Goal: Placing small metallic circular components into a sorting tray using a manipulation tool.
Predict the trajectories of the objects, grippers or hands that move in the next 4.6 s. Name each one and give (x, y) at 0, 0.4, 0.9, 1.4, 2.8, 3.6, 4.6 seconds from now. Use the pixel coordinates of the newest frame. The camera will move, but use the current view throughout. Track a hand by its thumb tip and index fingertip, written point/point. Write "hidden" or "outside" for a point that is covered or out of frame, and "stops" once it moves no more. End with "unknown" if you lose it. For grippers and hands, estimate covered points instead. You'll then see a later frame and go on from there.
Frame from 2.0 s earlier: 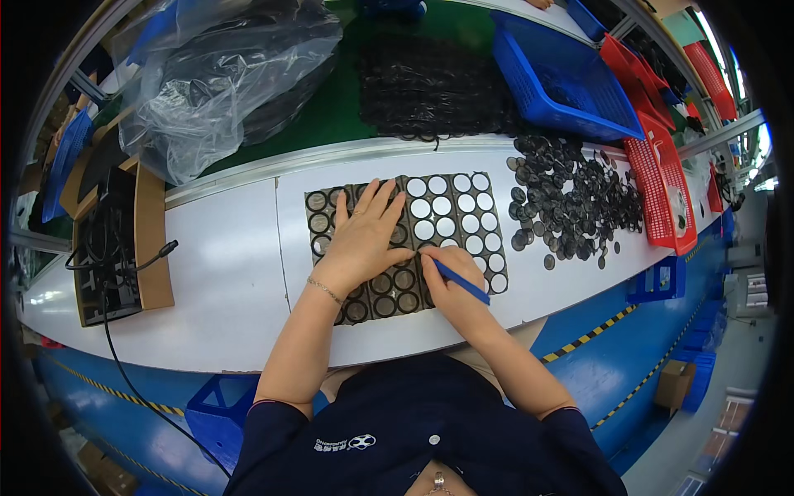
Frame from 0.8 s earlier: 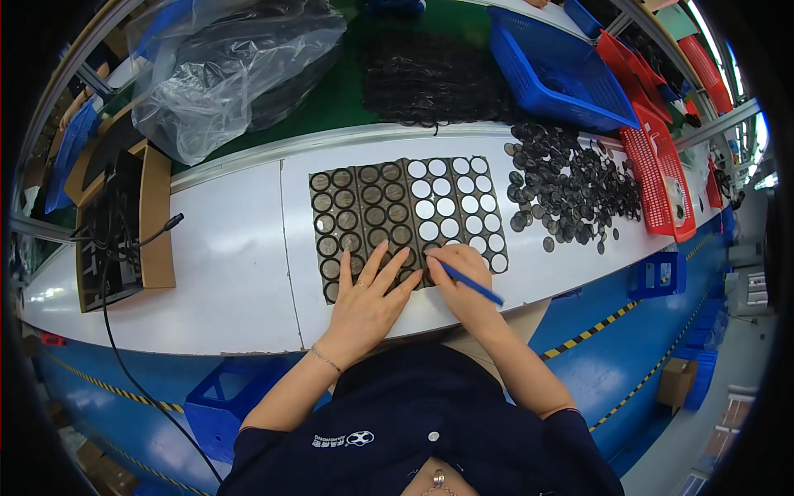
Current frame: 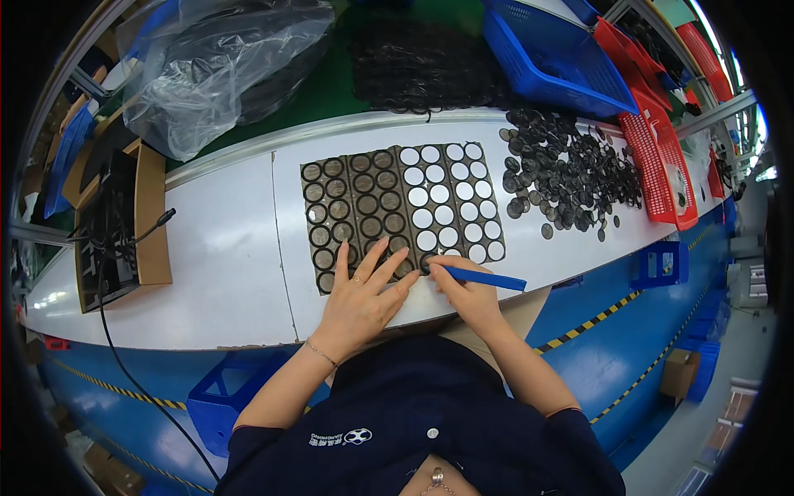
blue tweezers: (481, 278) (468, 305) (470, 281) (450, 296) (411, 335) (475, 268) (480, 262)
left hand: (400, 294)/(414, 276) (401, 295)/(416, 276) (379, 300)/(391, 280) (378, 303)/(392, 282) (380, 303)/(391, 284) (391, 288)/(401, 266) (392, 285)/(404, 264)
right hand: (433, 269)/(429, 262) (462, 255)/(463, 242) (425, 273)/(417, 263) (410, 285)/(406, 272) (405, 285)/(401, 269) (428, 262)/(423, 252) (433, 254)/(427, 245)

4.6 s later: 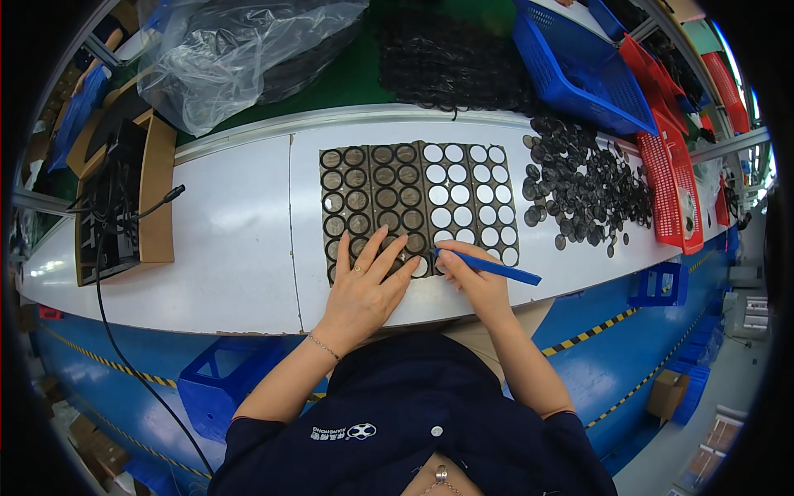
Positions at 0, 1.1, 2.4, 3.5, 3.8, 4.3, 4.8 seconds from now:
blue tweezers: (493, 267) (482, 277) (485, 274) (483, 238) (491, 232) (609, 227) (471, 258)
right hand: (447, 254)/(441, 244) (436, 265)/(434, 255) (436, 266)/(433, 254) (440, 247)/(435, 250) (443, 248)/(440, 254) (597, 202)/(590, 203) (425, 250)/(416, 241)

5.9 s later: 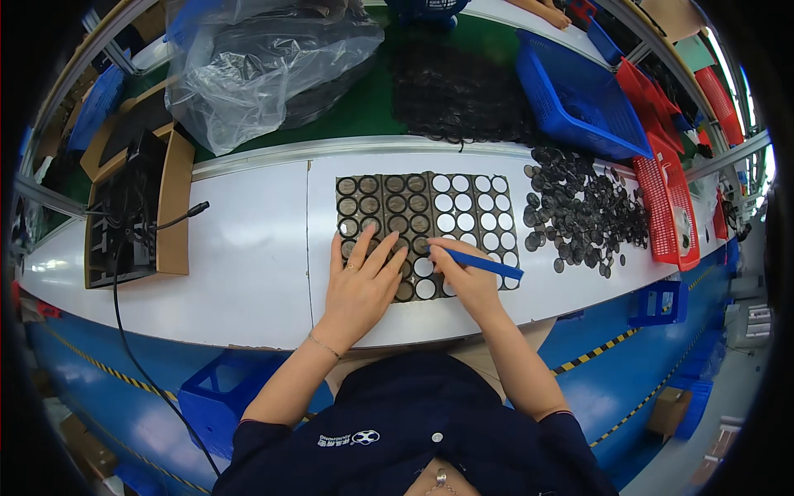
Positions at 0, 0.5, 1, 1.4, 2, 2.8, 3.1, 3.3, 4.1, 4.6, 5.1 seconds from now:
blue tweezers: (479, 263) (468, 260) (561, 241) (465, 230) (497, 242) (462, 209) (460, 209) (460, 209) (552, 211) (464, 191) (436, 222)
left hand: (396, 279)/(403, 254) (397, 278)/(402, 255) (399, 275)/(403, 253) (396, 253)/(397, 223) (397, 253)/(396, 225) (398, 249)/(390, 213) (397, 248)/(389, 212) (397, 248)/(389, 212) (399, 247)/(391, 211) (389, 240)/(382, 208) (389, 240)/(381, 208)
right hand: (440, 250)/(436, 240) (425, 252)/(421, 245) (543, 214)/(551, 203) (424, 224)/(419, 222) (491, 210)/(496, 197) (421, 204)/(418, 204) (419, 204)/(416, 202) (421, 203)/(417, 203) (524, 184)/(527, 175) (421, 185)/(418, 185) (442, 185)/(444, 175)

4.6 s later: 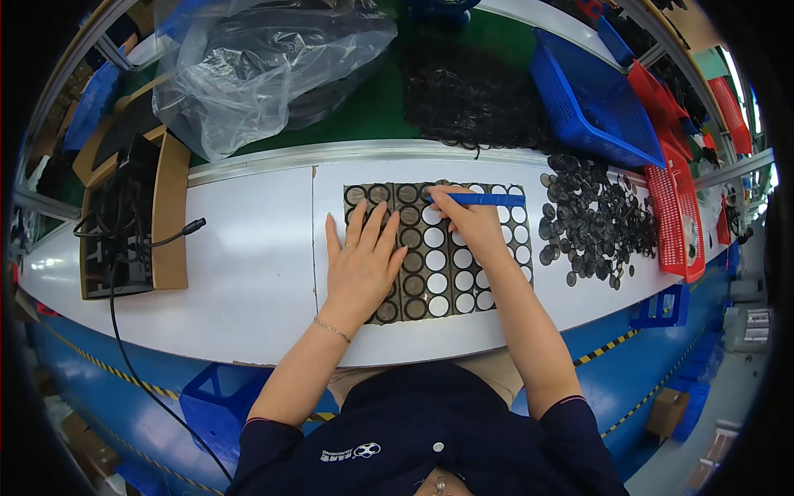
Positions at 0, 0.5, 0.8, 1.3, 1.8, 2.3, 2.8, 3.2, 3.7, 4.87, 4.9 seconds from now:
blue tweezers: (480, 200) (450, 232) (542, 203) (460, 194) (523, 204) (461, 219) (426, 248) (529, 233) (463, 243) (463, 267) (463, 268)
right hand: (436, 193)/(431, 191) (457, 194)/(460, 183) (504, 185)/(503, 176) (414, 195)/(411, 193) (502, 181)/(508, 172) (414, 215)/(412, 214) (408, 222)/(411, 214) (490, 213)/(487, 204) (416, 240)/(412, 234) (415, 262)/(411, 258) (415, 262)/(411, 258)

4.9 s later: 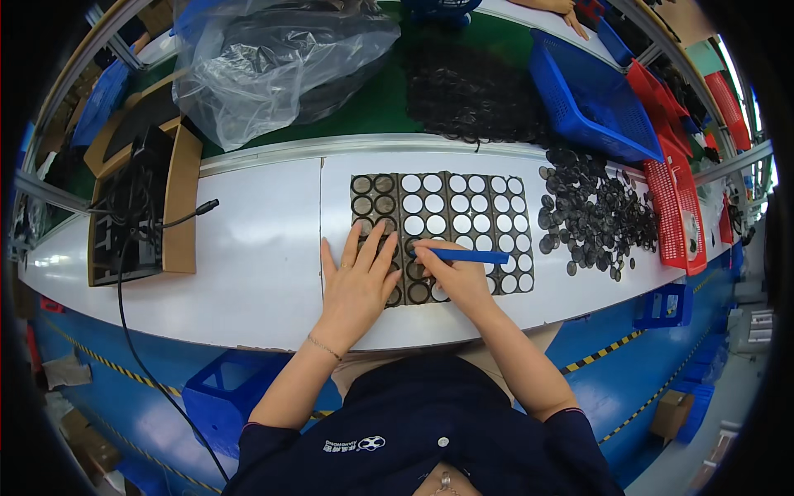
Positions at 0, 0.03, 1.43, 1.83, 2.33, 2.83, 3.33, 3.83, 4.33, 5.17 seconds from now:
blue tweezers: (465, 255) (465, 257) (469, 280) (579, 261) (467, 303) (459, 328) (464, 305) (443, 306) (418, 345) (457, 279)
small dark disc: (418, 293) (418, 293) (418, 293) (418, 293) (418, 293) (441, 275) hidden hidden hidden hidden
left hand: (394, 273)/(393, 237) (394, 274)/(394, 238) (391, 305)/(403, 280) (391, 306)/(403, 284) (388, 320)/(401, 301) (386, 319)/(401, 302) (371, 321)/(383, 301) (369, 323)/(379, 304) (373, 326)/(374, 306) (349, 301)/(355, 281)
right hand: (418, 249)/(415, 247) (418, 250)/(415, 247) (422, 278)/(420, 268) (557, 232)/(563, 218) (422, 298)/(420, 289) (459, 283)/(461, 267) (414, 296)/(411, 286) (394, 303)/(393, 293) (418, 295)/(414, 278) (413, 273)/(409, 260)

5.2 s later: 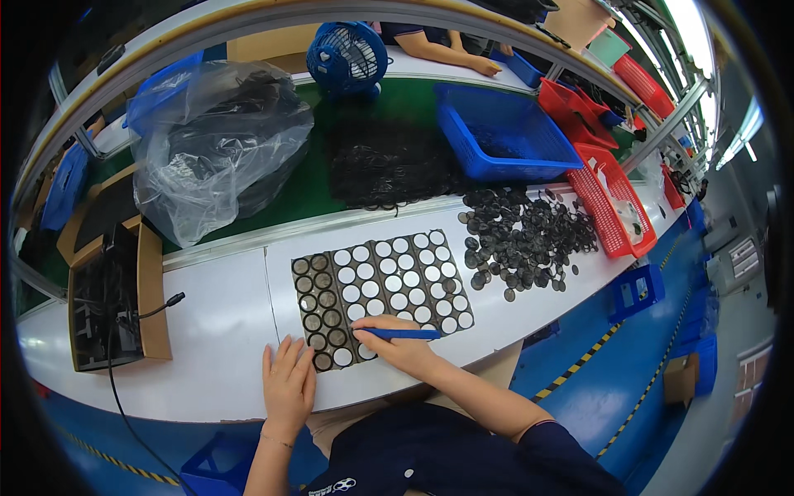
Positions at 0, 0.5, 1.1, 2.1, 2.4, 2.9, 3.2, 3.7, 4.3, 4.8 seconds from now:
blue tweezers: (399, 332) (387, 333) (386, 338) (407, 300) (386, 305) (382, 311) (352, 360) (390, 289) (378, 290) (481, 255)
left hand: (311, 369)/(311, 350) (318, 352)/(311, 324) (328, 354)/(316, 320) (320, 325)/(312, 291) (331, 330)/(318, 292) (331, 333)/(318, 294) (331, 332)/(317, 295) (326, 320)/(315, 289) stops
right hand: (359, 335)/(354, 324) (344, 341)/(342, 335) (344, 345)/(342, 338) (365, 299)/(360, 293) (343, 312)/(340, 310) (339, 319)/(338, 316) (346, 324)/(340, 311) (347, 293)/(345, 290) (336, 296)/(335, 294) (448, 247)/(450, 240)

